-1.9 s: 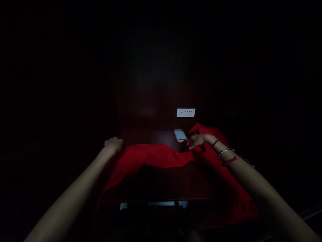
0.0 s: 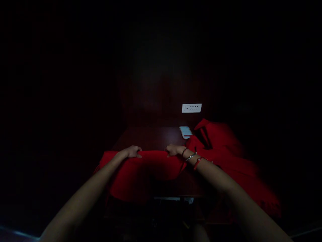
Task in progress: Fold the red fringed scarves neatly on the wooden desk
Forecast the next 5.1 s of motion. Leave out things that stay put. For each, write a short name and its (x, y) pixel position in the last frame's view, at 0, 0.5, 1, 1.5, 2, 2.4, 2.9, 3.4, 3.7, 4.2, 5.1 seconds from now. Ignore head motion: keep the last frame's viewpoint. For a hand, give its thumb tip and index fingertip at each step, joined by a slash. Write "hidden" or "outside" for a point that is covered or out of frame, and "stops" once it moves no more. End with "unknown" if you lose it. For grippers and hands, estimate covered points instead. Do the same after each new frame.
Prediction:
red fringed scarf: (143, 169) (137, 156) (140, 153) (147, 125) (176, 147) (164, 131) (160, 102) (159, 155) (174, 148) (142, 152) (143, 153)
left hand: (142, 156)/(142, 152) (136, 138)/(138, 136) (141, 119)/(141, 120) (139, 97)/(138, 101) (172, 135)/(173, 136) (147, 110)/(146, 109) unknown
right hand: (168, 155)/(165, 153) (170, 130)/(167, 126) (163, 139)/(159, 139) (194, 133)/(194, 132) (198, 110)/(199, 109) (219, 133)/(214, 134) (236, 86)/(230, 90) (213, 115)/(213, 116) (212, 98)/(212, 101) (189, 145)/(185, 134) (167, 125)/(164, 124)

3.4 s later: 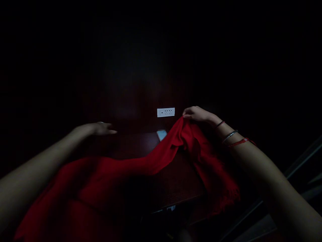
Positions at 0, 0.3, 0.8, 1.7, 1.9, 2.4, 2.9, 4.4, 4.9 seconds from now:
red fringed scarf: (133, 168) (148, 156) (109, 169) (110, 171) (122, 151) (142, 166) (135, 130) (136, 164) (135, 165)
left hand: (112, 116)/(115, 113) (163, 130)/(164, 126) (113, 101)/(117, 96) (123, 110)/(123, 111) (106, 126)/(109, 126) (140, 166)/(141, 156) (100, 118)/(98, 118) (125, 175)/(128, 163) (124, 174)/(120, 161)
right hand: (183, 119)/(184, 119) (180, 103)/(180, 105) (165, 150)/(160, 139) (140, 133)/(137, 132) (172, 108)/(169, 106) (181, 121)/(180, 122) (192, 110)/(191, 112) (174, 162)/(172, 158) (178, 160)/(177, 161)

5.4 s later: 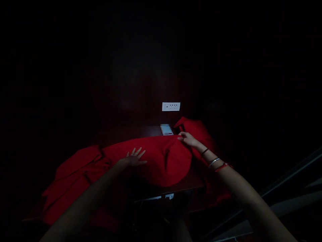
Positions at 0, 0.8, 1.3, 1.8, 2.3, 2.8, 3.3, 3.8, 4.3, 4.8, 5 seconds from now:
red fringed scarf: (143, 165) (147, 159) (146, 162) (145, 158) (143, 159) (138, 148) (130, 142) (147, 144) (137, 119) (138, 140) (143, 151)
left hand: (146, 160)/(145, 149) (136, 162)/(135, 150) (146, 151)/(147, 146) (140, 151)/(143, 148) (139, 150)/(140, 151) (143, 125)/(145, 127) (126, 112)/(127, 109) (138, 142)/(139, 141) (91, 115)/(90, 119) (99, 122)/(99, 121) (122, 139)/(124, 137)
right hand: (179, 139)/(177, 139) (197, 126)/(196, 127) (177, 140)/(175, 139) (176, 149)/(175, 151) (173, 147)/(172, 148) (160, 144)/(160, 142) (178, 133)/(181, 135) (215, 77)/(214, 79) (225, 78)/(230, 80) (207, 113)/(210, 113) (199, 127)/(201, 126)

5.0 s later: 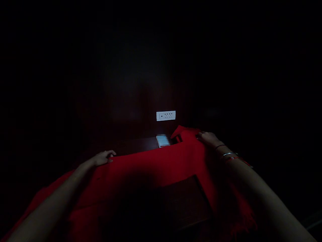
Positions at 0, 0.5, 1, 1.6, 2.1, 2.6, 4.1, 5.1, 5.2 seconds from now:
red fringed scarf: (136, 171) (135, 178) (126, 179) (129, 182) (129, 173) (123, 153) (136, 164) (126, 167) (124, 166)
left hand: (111, 158)/(114, 154) (125, 180)/(129, 173) (114, 168)/(117, 167) (124, 180)/(125, 183) (122, 161)/(121, 161) (93, 140)/(92, 140) unknown
right hand: (198, 136)/(201, 136) (180, 157)/(179, 156) (169, 164)/(167, 164) (173, 173)/(172, 174) (168, 155)/(168, 151) (195, 142)/(194, 141) (199, 139)/(204, 139) (183, 173)/(179, 170) (184, 170)/(181, 167)

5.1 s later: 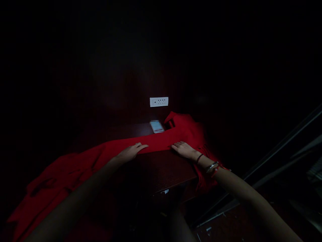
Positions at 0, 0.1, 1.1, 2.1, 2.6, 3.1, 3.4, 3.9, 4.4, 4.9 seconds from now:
red fringed scarf: (123, 148) (121, 147) (116, 149) (134, 147) (149, 155) (134, 141) (127, 140) (129, 138) (141, 141) (151, 142)
left hand: (137, 151)/(147, 146) (137, 149)/(145, 146) (145, 144)/(147, 140) (121, 128)/(119, 134) (166, 134)/(168, 133) (155, 109)/(152, 113) (142, 104)/(137, 108) (131, 101)/(130, 104) (131, 123)/(130, 123) (144, 128)/(147, 127)
right hand: (174, 150)/(171, 148) (175, 147)/(172, 146) (181, 139)/(177, 134) (180, 125)/(180, 126) (173, 124)/(170, 124) (160, 133)/(162, 126) (162, 129)/(161, 125) (165, 135)/(165, 128) (172, 126)/(174, 128) (187, 114)/(185, 115)

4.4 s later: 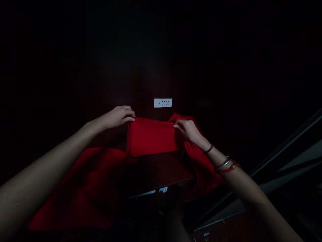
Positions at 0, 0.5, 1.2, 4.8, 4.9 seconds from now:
red fringed scarf: (143, 138) (153, 139) (155, 141) (134, 154) (137, 153)
left hand: (135, 121)/(134, 121) (147, 126)/(150, 126) (157, 126)/(157, 127) unknown
right hand: (174, 126)/(175, 128) (189, 115)/(187, 116) (202, 105)/(200, 108) (211, 137)/(207, 131) (209, 144)/(204, 139)

